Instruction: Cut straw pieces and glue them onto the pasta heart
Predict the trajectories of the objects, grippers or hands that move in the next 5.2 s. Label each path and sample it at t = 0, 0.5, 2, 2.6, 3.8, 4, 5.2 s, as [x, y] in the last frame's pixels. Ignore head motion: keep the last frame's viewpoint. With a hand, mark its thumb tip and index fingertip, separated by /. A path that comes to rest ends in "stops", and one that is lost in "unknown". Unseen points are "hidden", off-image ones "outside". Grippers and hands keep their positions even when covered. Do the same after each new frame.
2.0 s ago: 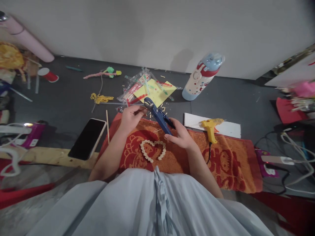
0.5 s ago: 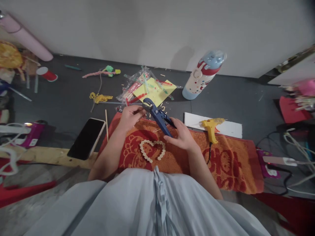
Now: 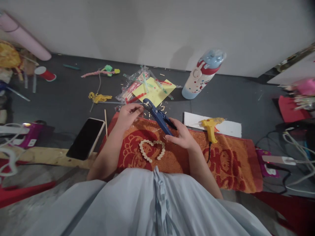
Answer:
thin wooden stick: [138, 110] [138, 110] [138, 110] [129, 105] [134, 107] [140, 105] [136, 113]
left hand: [145, 108]/[143, 110] [143, 110]/[146, 112] [142, 110]/[142, 114] [164, 123]/[161, 116] [158, 118]/[154, 118] [144, 109]/[145, 109] [145, 111]/[144, 116]
right hand: [164, 136]/[165, 119] [163, 134]/[163, 121] [163, 130]/[161, 123] [161, 129]/[156, 118] [163, 127]/[159, 119] [161, 130]/[160, 118] [163, 139]/[162, 119]

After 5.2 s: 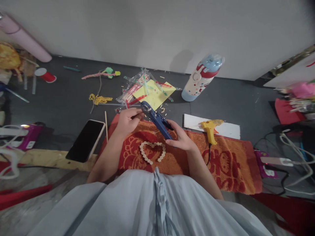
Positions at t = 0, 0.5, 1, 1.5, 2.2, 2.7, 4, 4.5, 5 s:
blue pipe cutter: [157, 119] [157, 121] [158, 117] [158, 117] [156, 116] [156, 116] [158, 109] [154, 112] [154, 112]
thin wooden stick: [137, 115] [137, 115] [138, 113] [138, 112] [137, 111] [137, 110] [133, 105] [129, 110] [129, 110]
left hand: [146, 113]/[145, 118] [146, 117]/[147, 107] [145, 111]/[145, 112] [147, 111]/[147, 113] [141, 111]/[143, 108] [141, 111]/[144, 109] [163, 124]/[160, 119] stops
right hand: [164, 141]/[163, 121] [166, 142]/[162, 123] [164, 139]/[164, 119] [166, 138]/[164, 121] [164, 134]/[162, 122] [165, 132]/[162, 122] [164, 128]/[159, 120] [160, 130]/[157, 119] [161, 129]/[157, 120]

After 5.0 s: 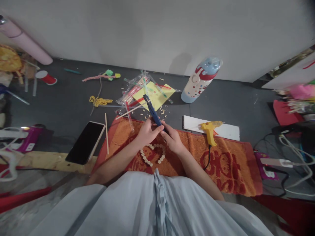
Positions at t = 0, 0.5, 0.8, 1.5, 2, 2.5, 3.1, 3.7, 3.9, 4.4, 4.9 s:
thin wooden stick: [129, 111] [141, 107] [139, 110] [138, 110] [138, 109] [138, 109] [138, 112] stops
left hand: [165, 125]/[160, 120] [142, 111]/[142, 108] [139, 110]/[141, 111] [139, 110]/[140, 112] [139, 110]/[140, 113] [139, 111]/[141, 112] [139, 113]/[142, 111] stops
right hand: [161, 131]/[157, 121] [162, 130]/[159, 124] [160, 132]/[156, 126] [159, 133]/[155, 127] [158, 133]/[154, 127] [158, 133]/[154, 127] [160, 134]/[156, 127] [161, 134]/[157, 126] stops

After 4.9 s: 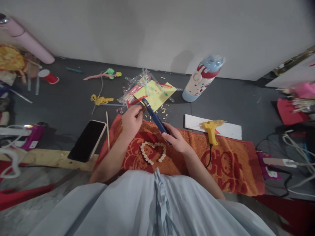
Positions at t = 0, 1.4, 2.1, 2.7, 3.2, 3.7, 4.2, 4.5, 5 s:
left hand: [141, 112]/[144, 109] [143, 111]/[143, 118] [145, 112]/[143, 118] [147, 110]/[146, 114] [145, 110]/[146, 112] [142, 111]/[145, 112] [142, 110]/[143, 111] [141, 108]/[143, 112] [141, 113]/[142, 117]
right hand: [162, 133]/[159, 124] [164, 132]/[159, 125] [164, 133]/[160, 124] [163, 134]/[160, 123] [163, 132]/[160, 123] [164, 131]/[160, 128] [166, 130]/[161, 130] [166, 130]/[161, 126] [162, 133]/[159, 125]

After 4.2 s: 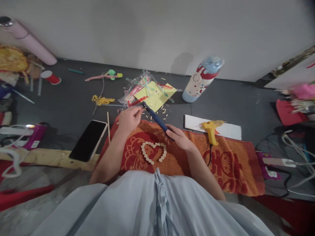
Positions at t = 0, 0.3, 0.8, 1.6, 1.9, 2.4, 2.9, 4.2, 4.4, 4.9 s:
left hand: [143, 110]/[143, 112] [142, 108]/[143, 112] [142, 113]/[143, 117] [143, 112]/[144, 116] [154, 115]/[150, 119] [166, 124]/[161, 119] [164, 123]/[160, 118] [142, 110]/[143, 114] [142, 110]/[142, 115] [144, 110]/[145, 112]
right hand: [166, 130]/[162, 130] [166, 130]/[162, 126] [163, 133]/[159, 125] [163, 131]/[159, 125] [165, 128]/[162, 122] [163, 129]/[159, 119] [162, 129]/[158, 120] [162, 134]/[159, 123] stops

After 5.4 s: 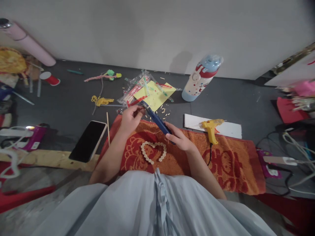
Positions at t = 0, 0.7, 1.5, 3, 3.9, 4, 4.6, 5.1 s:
blue pipe cutter: [156, 118] [155, 119] [156, 117] [154, 117] [157, 111] [157, 110] [154, 112] [158, 111]
thin wooden stick: [138, 111] [138, 111] [138, 111] [137, 110] [134, 107] [133, 107] [131, 108] [134, 107]
left hand: [144, 110]/[144, 112] [146, 110]/[146, 110] [142, 109]/[144, 111] [141, 109]/[142, 113] [161, 122]/[157, 120] [165, 125]/[160, 118] [165, 124]/[159, 117] [165, 125]/[156, 117]
right hand: [165, 135]/[160, 122] [165, 135]/[160, 124] [165, 135]/[161, 121] [165, 132]/[160, 123] [165, 127]/[161, 119] [163, 128]/[159, 120] [161, 130]/[157, 119] [165, 127]/[162, 119]

